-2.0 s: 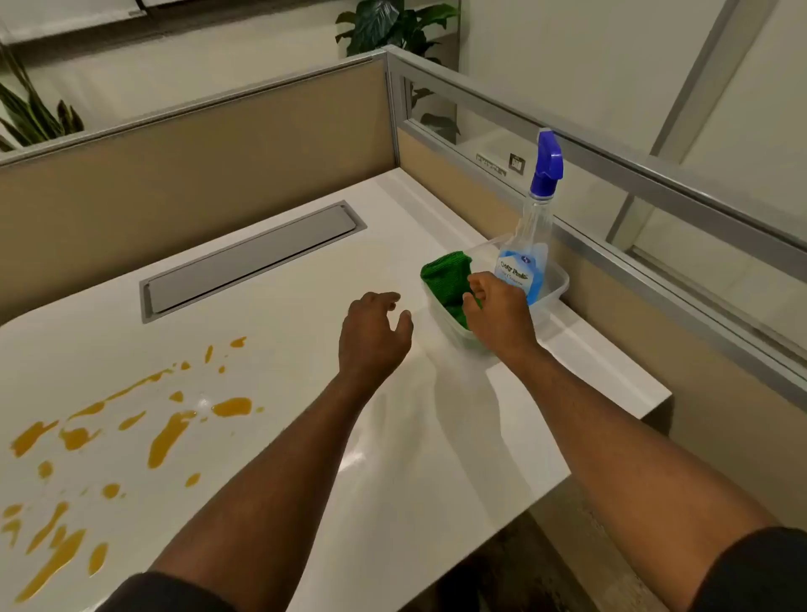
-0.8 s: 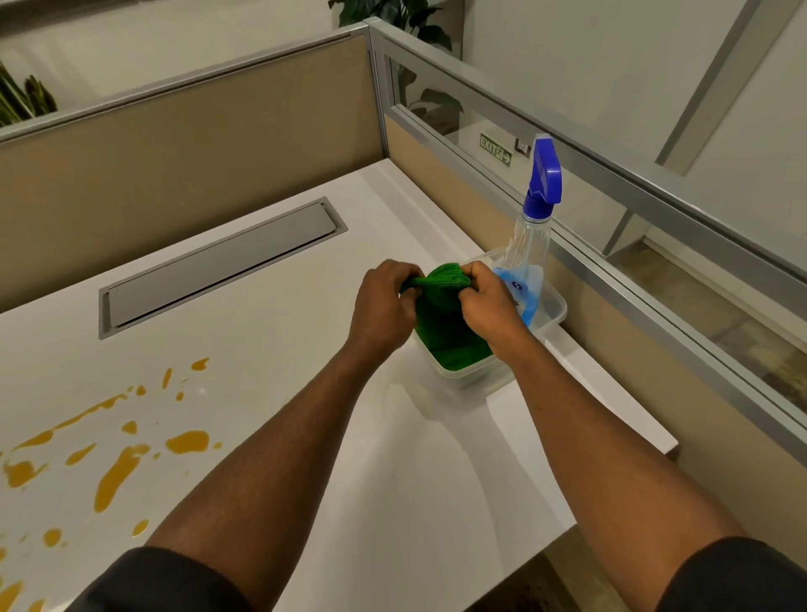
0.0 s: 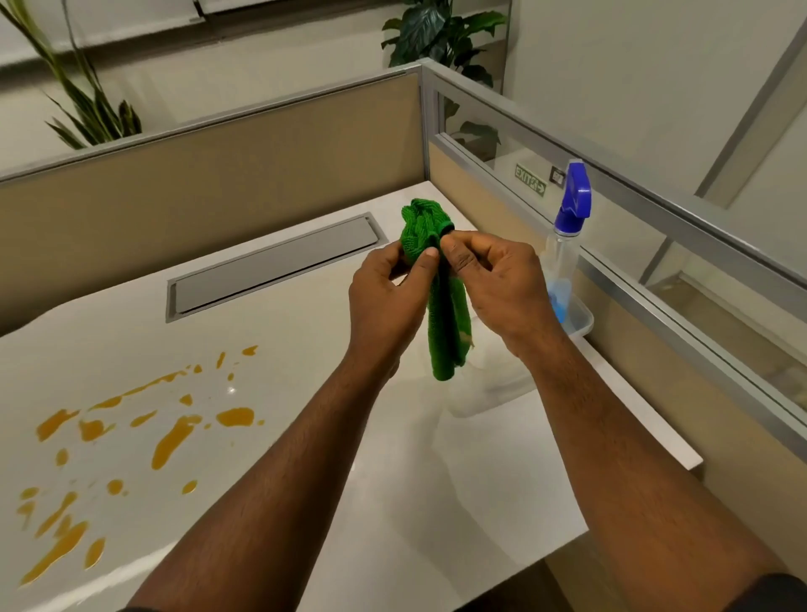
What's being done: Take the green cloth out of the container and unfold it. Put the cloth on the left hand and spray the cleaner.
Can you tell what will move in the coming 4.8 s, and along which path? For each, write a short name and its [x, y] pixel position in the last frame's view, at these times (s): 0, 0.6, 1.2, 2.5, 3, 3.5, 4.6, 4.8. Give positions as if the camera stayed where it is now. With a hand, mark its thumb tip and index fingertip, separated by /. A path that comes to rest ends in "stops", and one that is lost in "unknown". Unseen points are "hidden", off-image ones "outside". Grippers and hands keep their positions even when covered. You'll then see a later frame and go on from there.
green microfiber cloth: [440, 285] [323, 325] [97, 398] outside [31, 457] [166, 416] [178, 403] [168, 395]
spray bottle of blue cleaner: [564, 255] [564, 255] [564, 255] [564, 255] [564, 255] [564, 255] [562, 251] [553, 192]
left hand: [429, 244]/[430, 238] [233, 276]/[246, 270] outside outside unknown
right hand: [445, 241]/[441, 229] [370, 225]/[363, 235] [167, 304]/[157, 292] outside outside [220, 265]/[248, 278] [547, 177]/[550, 182] [524, 69]/[529, 73]

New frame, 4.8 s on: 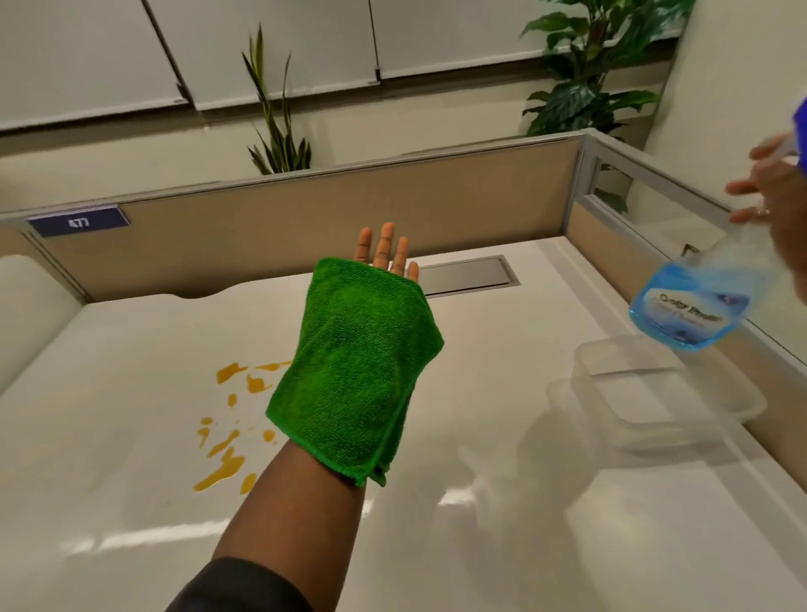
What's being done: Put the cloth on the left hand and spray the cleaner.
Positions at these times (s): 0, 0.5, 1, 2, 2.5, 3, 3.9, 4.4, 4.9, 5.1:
green microfiber cloth: [356, 366] [327, 318] [306, 311] [297, 314] [288, 303] [294, 306] hidden hidden [324, 327] [327, 332]
spray bottle of blue cleaner: [731, 265] [381, 442] [317, 462] [403, 419] [342, 478] [357, 469] [661, 480] outside outside [785, 466]
left hand: [337, 264]/[370, 229] [309, 217]/[337, 185] [286, 210]/[314, 176] [266, 212]/[295, 172] [254, 206]/[282, 164] [260, 207]/[292, 169] unknown
right hand: [757, 151]/[753, 155] [389, 351]/[394, 361] [325, 357]/[342, 368] [405, 319]/[408, 323] [349, 386]/[349, 388] [342, 393]/[343, 392] unknown

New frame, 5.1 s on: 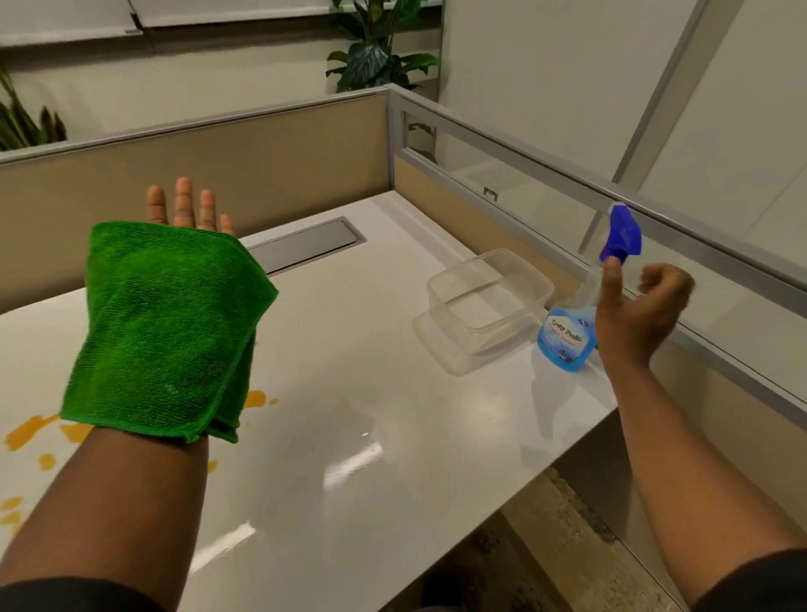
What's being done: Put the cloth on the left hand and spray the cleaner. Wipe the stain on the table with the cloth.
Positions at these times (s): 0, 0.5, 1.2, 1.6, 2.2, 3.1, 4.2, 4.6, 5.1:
green microfiber cloth: [166, 331] [206, 365] [206, 384] [266, 350] [77, 373] outside [183, 370] [249, 356] [213, 393]
left hand: [145, 238]/[168, 198] [163, 256]/[203, 219] [160, 335]/[200, 317] [166, 341]/[219, 339] outside outside outside stops
right hand: [609, 265]/[632, 275] [310, 320]/[313, 305] [264, 308]/[262, 301] [273, 295]/[274, 291] [106, 306]/[103, 289] [56, 470]/[66, 447] [140, 376]/[155, 348] [221, 351]/[228, 331] [176, 391]/[191, 365]

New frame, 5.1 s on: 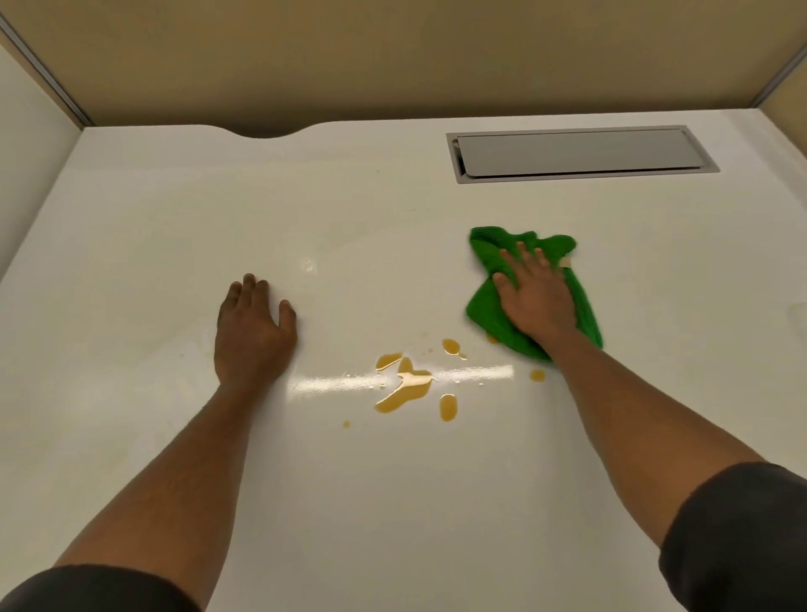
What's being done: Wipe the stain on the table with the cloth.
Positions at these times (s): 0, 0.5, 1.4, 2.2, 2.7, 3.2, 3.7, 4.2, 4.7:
green microfiber cloth: [530, 293] [359, 338] [557, 352] [458, 390] [676, 410] [484, 465] [452, 554] [459, 565] outside
left hand: [281, 304]/[258, 284] [242, 309]/[240, 287] [249, 432]/[204, 402] [235, 442]/[209, 405] [234, 438]/[216, 413] [237, 446]/[200, 407] [338, 467]/[320, 448] [373, 495]/[367, 511] [415, 478]/[425, 461]
right hand: [499, 275]/[508, 251] [339, 346]/[330, 310] [534, 329]/[543, 305] [441, 392]/[425, 358] [654, 402]/[649, 366] [448, 466]/[448, 415] [401, 556]/[415, 479] [388, 526]/[414, 511] [434, 497]/[446, 516]

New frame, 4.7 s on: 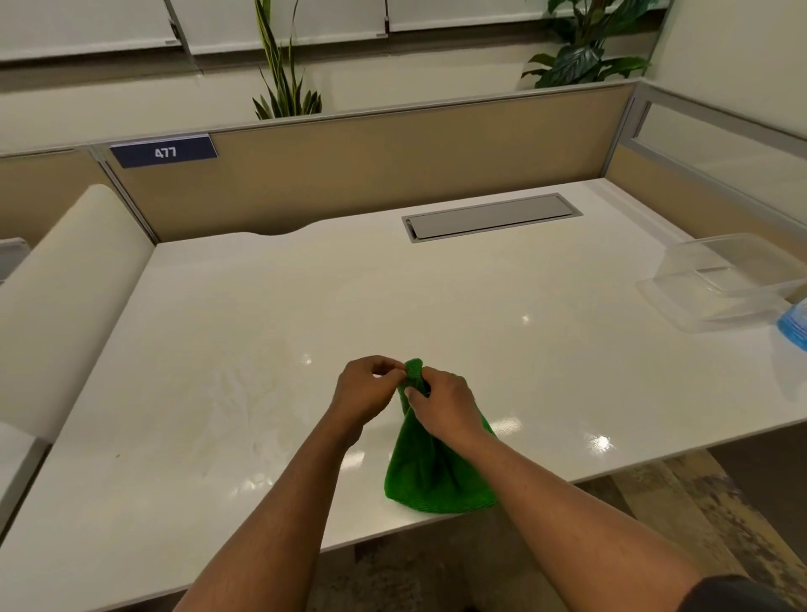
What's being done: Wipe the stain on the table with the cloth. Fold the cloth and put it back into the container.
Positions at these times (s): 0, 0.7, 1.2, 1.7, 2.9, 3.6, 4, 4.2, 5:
green microfiber cloth: [431, 457] [371, 389] [338, 393] [336, 349] [586, 324] outside outside [762, 242] [750, 254]
left hand: [394, 373]/[400, 367] [320, 362]/[324, 342] [313, 407]/[329, 364] [281, 367]/[287, 365] [534, 248]/[541, 237] [775, 223]/[762, 218] [757, 202]/[749, 205] [699, 236]/[687, 241] [695, 250]/[672, 239]
right hand: [408, 387]/[416, 397] [383, 319]/[366, 313] [336, 317]/[318, 319] [369, 289]/[353, 285] [587, 265]/[581, 252] outside [786, 195]/[788, 183] [719, 233]/[720, 228] [717, 229]/[721, 224]

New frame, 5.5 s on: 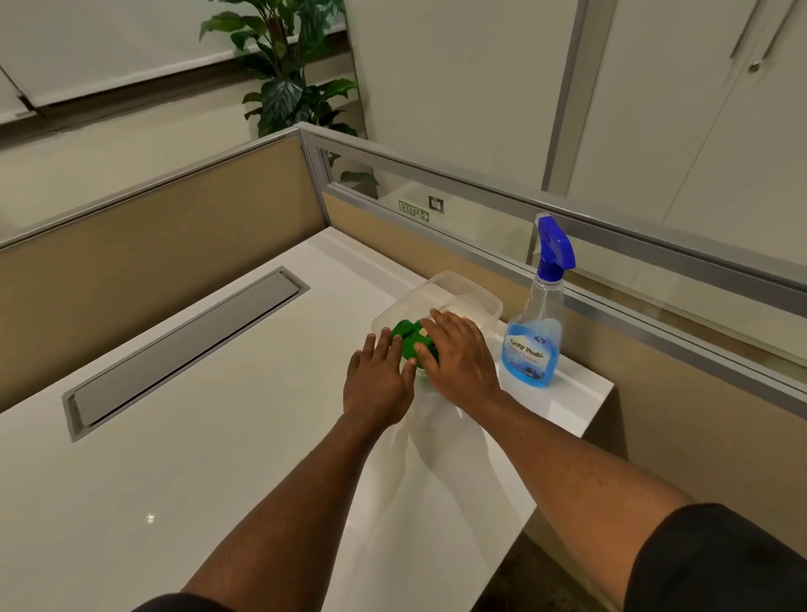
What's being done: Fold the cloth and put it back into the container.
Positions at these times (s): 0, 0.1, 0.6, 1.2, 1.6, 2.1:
spray bottle of blue cleaner: [540, 312] [540, 312] [540, 310] [515, 219] [456, 264] [455, 263]
left hand: [412, 357]/[396, 332] [416, 366]/[403, 340] [421, 380]/[407, 343] [422, 389]/[404, 342] [421, 390]/[404, 342] [391, 389]/[372, 344]
right hand: [416, 346]/[426, 320] [425, 350]/[436, 325] [515, 323]/[569, 301] [494, 226]/[531, 215] [442, 270]/[466, 257] [433, 270]/[465, 253]

